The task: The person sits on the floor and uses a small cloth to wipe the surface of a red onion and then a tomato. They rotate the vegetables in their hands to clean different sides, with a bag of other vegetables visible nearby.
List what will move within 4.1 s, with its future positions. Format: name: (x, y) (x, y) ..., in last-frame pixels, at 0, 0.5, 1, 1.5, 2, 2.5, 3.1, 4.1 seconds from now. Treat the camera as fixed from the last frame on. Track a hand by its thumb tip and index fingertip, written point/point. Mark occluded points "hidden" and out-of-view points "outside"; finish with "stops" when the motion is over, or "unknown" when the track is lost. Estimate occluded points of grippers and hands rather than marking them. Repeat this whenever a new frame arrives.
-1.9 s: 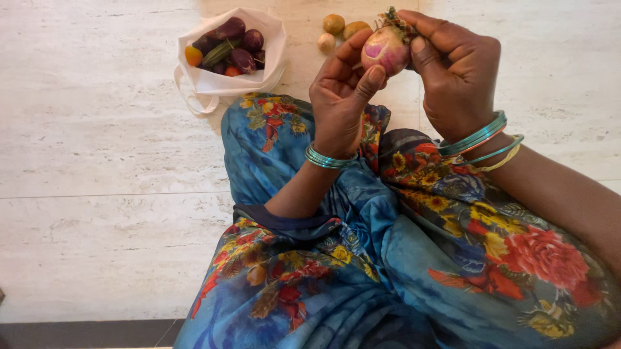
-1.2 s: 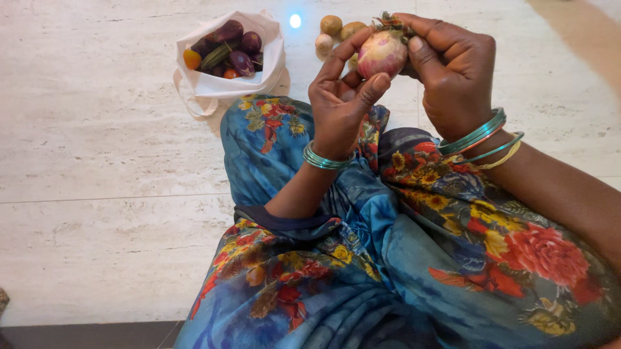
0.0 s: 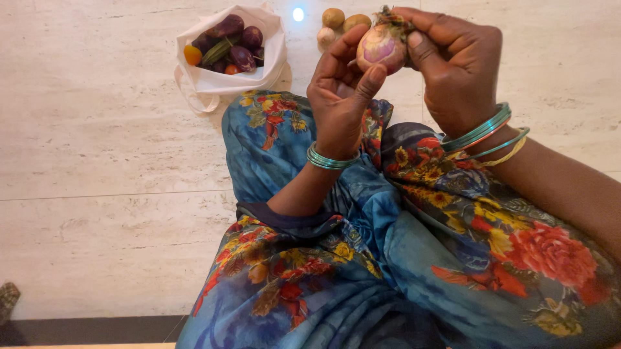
red onion: (381, 49) (384, 51) (376, 53) (384, 52) (385, 56) (382, 50) (390, 49) (394, 47)
small checked cloth: (396, 23) (396, 23) (390, 30) (394, 25) (394, 27) (397, 24) (405, 17) (406, 16)
right hand: (409, 30)/(392, 14) (411, 31)/(396, 14) (404, 38)/(389, 19) (412, 37)/(396, 19) (410, 37)/(392, 21) (409, 35)/(393, 15) (416, 26)/(400, 9) (421, 25)/(404, 11)

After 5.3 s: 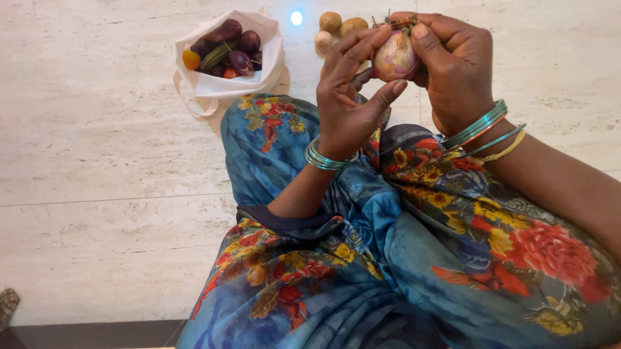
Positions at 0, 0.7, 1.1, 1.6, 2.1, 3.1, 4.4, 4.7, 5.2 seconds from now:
red onion: hidden hidden hidden (373, 53) (387, 75) (386, 69) stops
small checked cloth: (404, 24) (402, 27) (406, 36) (409, 45) (427, 32) (417, 43) (406, 54) (401, 55) (400, 56)
oval potato: hidden (331, 70) (331, 70) (331, 70) (331, 70) (333, 69) (341, 61) stops
left hand: (403, 86)/(379, 39) (411, 80)/(378, 35) (420, 86)/(388, 36) (386, 65)/(356, 27) (393, 83)/(382, 57) (370, 68)/(371, 55) (318, 39)/(308, 28) (259, 56)/(244, 51) (259, 65)/(242, 64)
right hand: (417, 26)/(395, 20) (413, 35)/(395, 28) (410, 39)/(392, 29) (418, 41)/(407, 26) (436, 24)/(427, 9) (432, 41)/(420, 27) (416, 48)/(403, 35) (412, 48)/(397, 36) (408, 50)/(393, 38)

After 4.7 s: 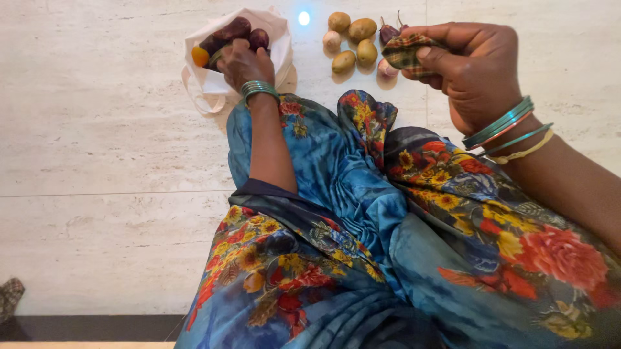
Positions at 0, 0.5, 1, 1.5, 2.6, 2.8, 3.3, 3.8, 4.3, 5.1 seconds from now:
small checked cloth: (408, 54) (407, 55) (407, 54) (410, 55) (414, 46) (416, 44) (437, 7) (405, 21) (408, 16) (394, 26)
red tomato: hidden hidden hidden hidden (241, 45) (326, 48) (400, 7) (382, 43) (376, 45) (364, 54)
left hand: (262, 50)/(247, 45) (261, 60)/(244, 58) (260, 66)/(239, 64) (266, 67)/(233, 59) (256, 37)/(229, 22) (348, 55)/(328, 22) (398, 36)/outside (404, 71)/(372, 18) (386, 70)/(362, 18) (373, 72)/(368, 20)
right hand: (420, 47)/(405, 35) (416, 49)/(401, 36) (416, 52)/(403, 35) (419, 49)/(404, 34) (426, 42)/(413, 26) (424, 43)/(413, 25) (439, 23)/outside (413, 25)/(399, 2) (412, 35)/(410, 4) (405, 40)/(405, 24)

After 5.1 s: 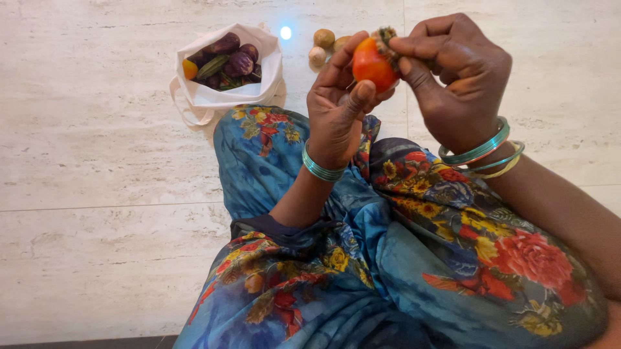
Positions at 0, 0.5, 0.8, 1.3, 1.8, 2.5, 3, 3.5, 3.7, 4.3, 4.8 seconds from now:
small checked cloth: (388, 46) (389, 49) (378, 49) (372, 59) (380, 56) (377, 61) (383, 62) (376, 65) (376, 70) (377, 66) (380, 65)
red tomato: (375, 65) (388, 84) (373, 74) (369, 81) (372, 75) (368, 77) (376, 79) (362, 79) (375, 93) (370, 81) (377, 88)
left hand: (369, 85)/(363, 41) (388, 99)/(378, 55) (377, 87)/(364, 40) (380, 90)/(365, 47) (373, 87)/(365, 46) (370, 87)/(362, 52) (374, 91)/(368, 52) (365, 85)/(358, 54) (378, 99)/(369, 64) (374, 86)/(364, 55) (373, 91)/(369, 60)
right hand: (398, 58)/(399, 44) (408, 51)/(402, 45) (390, 67)/(386, 58) (384, 73)/(385, 68) (395, 69)/(396, 62) (389, 73)/(391, 65) (398, 69)/(398, 60) (387, 79)/(387, 72) (389, 77)/(387, 68) (389, 78)/(389, 71) (396, 73)/(394, 63)

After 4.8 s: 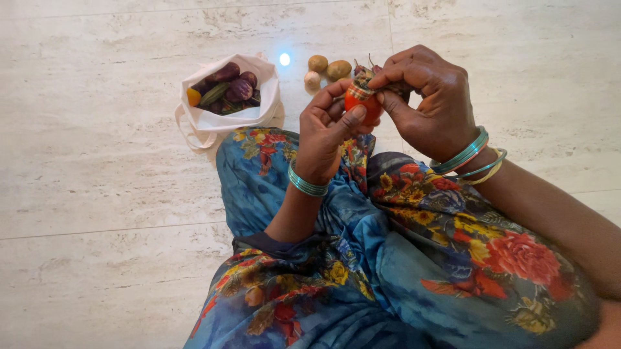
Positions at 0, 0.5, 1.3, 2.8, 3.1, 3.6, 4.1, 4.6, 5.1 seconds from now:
red tomato: (363, 105) (361, 98) (358, 104) (346, 84) (355, 94) (351, 90) (349, 87) (357, 94) (361, 97)
left hand: (359, 107)/(355, 80) (356, 102)/(356, 74) (356, 106)/(350, 78) (344, 95)/(336, 67) (353, 106)/(346, 73) (348, 97)/(344, 72) (347, 94)/(341, 71) (358, 101)/(348, 71) (366, 106)/(354, 77)
right hand: (379, 91)/(375, 82) (379, 91)/(376, 81) (374, 95)/(370, 87) (371, 103)/(368, 95) (375, 91)/(376, 85) (374, 93)/(372, 89) (373, 100)/(370, 91) (378, 92)/(378, 88) (379, 89)/(380, 84)

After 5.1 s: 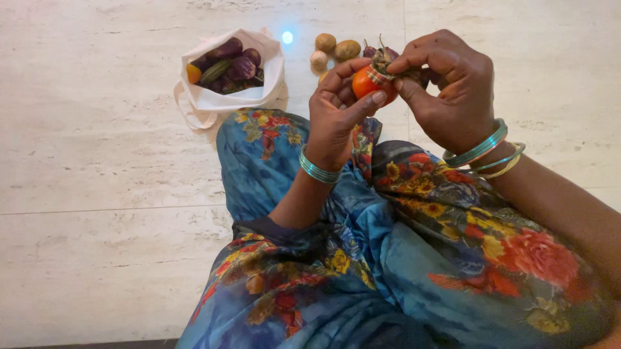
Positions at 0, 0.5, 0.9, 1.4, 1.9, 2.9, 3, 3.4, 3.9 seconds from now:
left hand: (379, 95)/(367, 64) (381, 99)/(370, 67) (376, 98)/(368, 68) (370, 91)/(368, 62) (362, 86)/(363, 66) stops

